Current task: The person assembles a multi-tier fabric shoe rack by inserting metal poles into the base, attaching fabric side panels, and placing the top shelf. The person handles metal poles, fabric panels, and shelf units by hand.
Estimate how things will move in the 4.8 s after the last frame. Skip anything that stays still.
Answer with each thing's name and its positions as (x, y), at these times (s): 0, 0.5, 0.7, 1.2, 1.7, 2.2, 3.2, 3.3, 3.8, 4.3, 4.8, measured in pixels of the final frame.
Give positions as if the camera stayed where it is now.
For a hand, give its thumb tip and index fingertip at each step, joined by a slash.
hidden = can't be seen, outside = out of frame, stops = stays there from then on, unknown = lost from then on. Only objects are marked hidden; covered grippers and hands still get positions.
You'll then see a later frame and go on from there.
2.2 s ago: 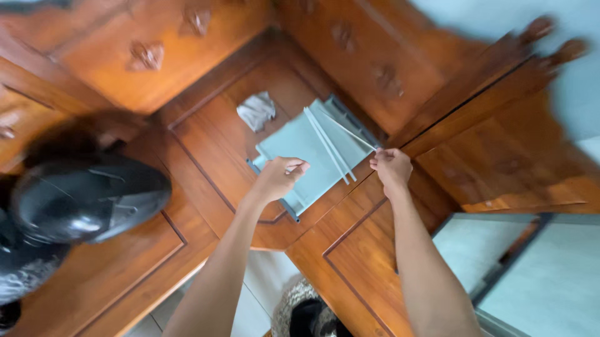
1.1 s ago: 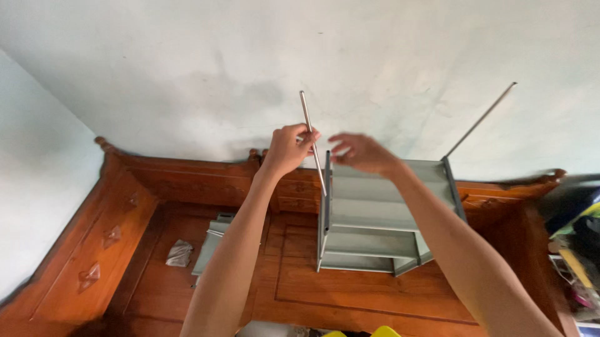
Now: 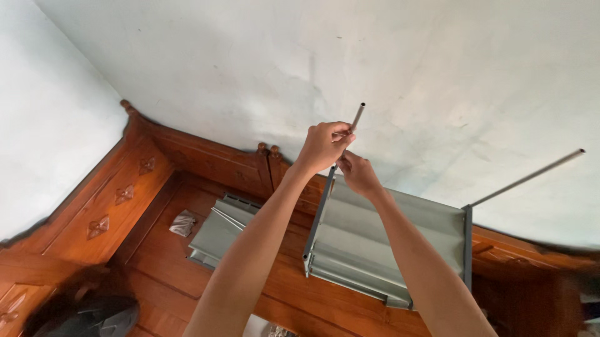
metal pole: (350, 136) (342, 131) (340, 130) (347, 133) (349, 133) (342, 137) (304, 119) (302, 116) (308, 120) stops
grey fabric shoe rack: (386, 243) (386, 243) (386, 243) (386, 243) (386, 243) (386, 243) (344, 230) (343, 229) (356, 230) stops
left hand: (354, 136)/(353, 131) (346, 129)/(345, 124) (346, 127)/(344, 124) (345, 131)/(350, 132) (342, 132)/(353, 135) (343, 154)/(345, 148) (293, 181)/(294, 171) (291, 179)/(294, 171) (258, 173)/(263, 169) (169, 210)/(177, 207) (202, 229)/(207, 227)
right hand: (338, 162)/(337, 161) (335, 157)/(337, 161) (335, 157)/(335, 160) (338, 162)/(343, 163) (335, 162)/(344, 165) (402, 186)/(401, 189) (420, 218)/(424, 220) (417, 216)/(421, 218) (350, 197)/(357, 208) (206, 211)/(207, 211) (258, 231)/(258, 230)

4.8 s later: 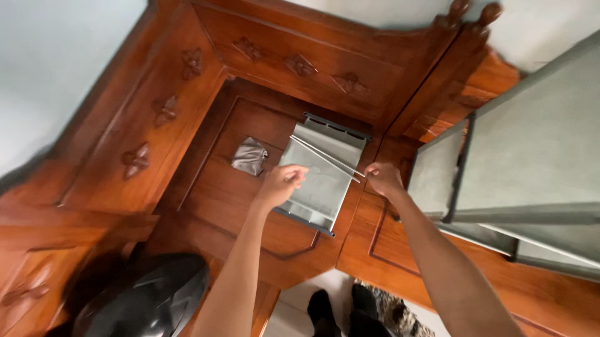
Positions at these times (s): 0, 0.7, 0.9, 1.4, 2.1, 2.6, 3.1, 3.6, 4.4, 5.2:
metal pole: (329, 156) (330, 153) (357, 140) hidden hidden hidden hidden outside outside outside
grey fabric shoe rack: (520, 183) (520, 183) (520, 183) (520, 183) (520, 183) (520, 183) (520, 183) (520, 183) (520, 183) (498, 163)
left hand: (302, 176)/(306, 172) (304, 173)/(308, 169) (314, 140)/(319, 132) unknown
right hand: (368, 175)/(365, 174) (365, 163)/(365, 162) (385, 129)/(383, 127) unknown

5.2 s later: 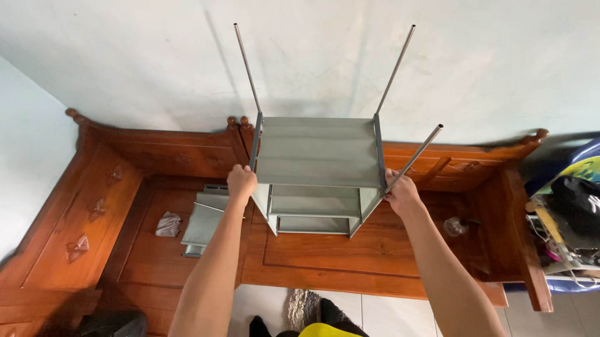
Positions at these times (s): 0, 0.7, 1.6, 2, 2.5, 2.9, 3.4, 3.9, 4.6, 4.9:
metal pole: (247, 69) (254, 57) (259, 72) stops
metal pole: (215, 209) (215, 209) (215, 209) (215, 209) (215, 209) (223, 208) (193, 199) (163, 146) (266, 117) (254, 130)
grey fabric shoe rack: (319, 171) (322, 168) (348, 169) stops
left hand: (247, 167)/(243, 168) (253, 165)/(252, 162) (226, 178)/(229, 175) (152, 201)/(160, 198) (180, 221)/(185, 217) (190, 229)/(193, 226) (173, 210)/(178, 218) (170, 136)/(173, 136) (227, 170)/(241, 159) (235, 183)/(249, 171)
right hand: (387, 167)/(380, 172) (388, 167)/(380, 168) (313, 206)/(310, 212) (190, 184)/(190, 186) (223, 206)/(224, 202) (242, 214)/(240, 207) (218, 205)/(216, 199) (219, 171)/(213, 166) (262, 170)/(262, 166) (252, 178)/(251, 174)

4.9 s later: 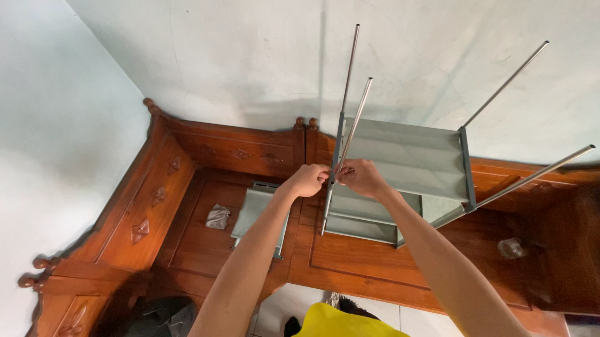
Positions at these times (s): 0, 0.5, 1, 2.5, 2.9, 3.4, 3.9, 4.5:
metal pole: (350, 69) (350, 69) (350, 69) (350, 69) (350, 69) (346, 72) (335, 74) (336, 73)
metal pole: (534, 176) (534, 176) (534, 176) (534, 176) (534, 176) (524, 188) (510, 180) (517, 181)
metal pole: (353, 128) (341, 133) (341, 146) (338, 154) (330, 148) (317, 150) (301, 151) (303, 152)
grey fabric shoe rack: (398, 180) (398, 180) (398, 180) (398, 180) (398, 180) (380, 183) (371, 183) (373, 183)
left hand: (316, 181)/(330, 171) (346, 149)/(345, 141) (340, 154)/(346, 155) (339, 158)/(346, 163) (336, 161)/(340, 166) (325, 163)/(333, 166) (318, 176)/(323, 171) (316, 165)/(319, 159)
right hand: (338, 178)/(336, 173) (336, 179)/(335, 176) (334, 185)/(338, 181) (371, 188)/(369, 184) (473, 219)/(483, 217) (464, 213)/(469, 211) (457, 210)/(461, 204) (457, 209)/(462, 199)

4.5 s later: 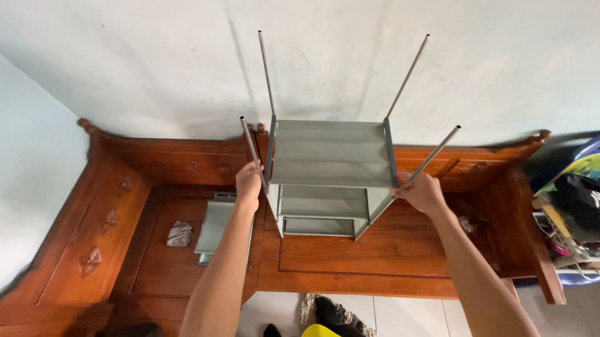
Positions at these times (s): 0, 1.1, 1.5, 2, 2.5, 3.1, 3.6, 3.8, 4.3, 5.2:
metal pole: (267, 75) (228, 77) stops
metal pole: (429, 159) (402, 159) stops
metal pole: (254, 154) (253, 156) (230, 163) stops
grey fabric shoe rack: (330, 175) (312, 172) stops
grey fabric panel: (216, 227) (216, 227) (216, 227) (216, 227) (216, 227) (235, 226) (230, 226) (207, 218) (127, 169) (182, 54)
left hand: (259, 167)/(262, 161) (259, 152)/(264, 148) (210, 161)/(218, 152) (88, 223)/(97, 215) (145, 253)/(153, 248) (208, 247)/(211, 245) (202, 249)/(206, 246) (184, 232)/(187, 230) (120, 178)/(119, 163) (142, 95)/(140, 76)
right hand: (391, 191)/(396, 181) (377, 213)/(394, 221) (278, 182)/(274, 175) (139, 198)/(138, 196) (201, 209)/(200, 209) (247, 206)/(246, 200) (239, 207)/(239, 203) (209, 212)/(209, 204) (175, 181)/(186, 174) (271, 100)/(263, 95)

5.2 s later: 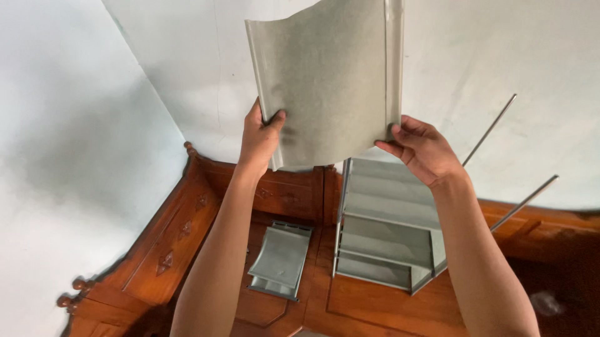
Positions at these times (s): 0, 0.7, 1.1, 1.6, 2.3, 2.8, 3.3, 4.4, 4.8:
grey fabric panel: (326, 84) (297, 60) (286, 55) (289, 52) (301, 48) (310, 49) (310, 51) (334, 92) (325, 102)
left hand: (284, 114)/(283, 99) (276, 91)/(269, 83) (283, 80)/(272, 72) (286, 82)/(276, 73) (294, 87)/(285, 76) (304, 90)/(300, 83) (306, 91)/(305, 87) (310, 102)/(305, 82) (329, 117)/(321, 131)
right hand: (394, 127)/(386, 123) (367, 89)/(361, 84) (349, 79)/(343, 74) (337, 82)/(336, 79) (340, 84)/(341, 75) (330, 109)/(334, 106) (322, 128)/(318, 138) (352, 92)/(347, 87) (339, 102)/(336, 101)

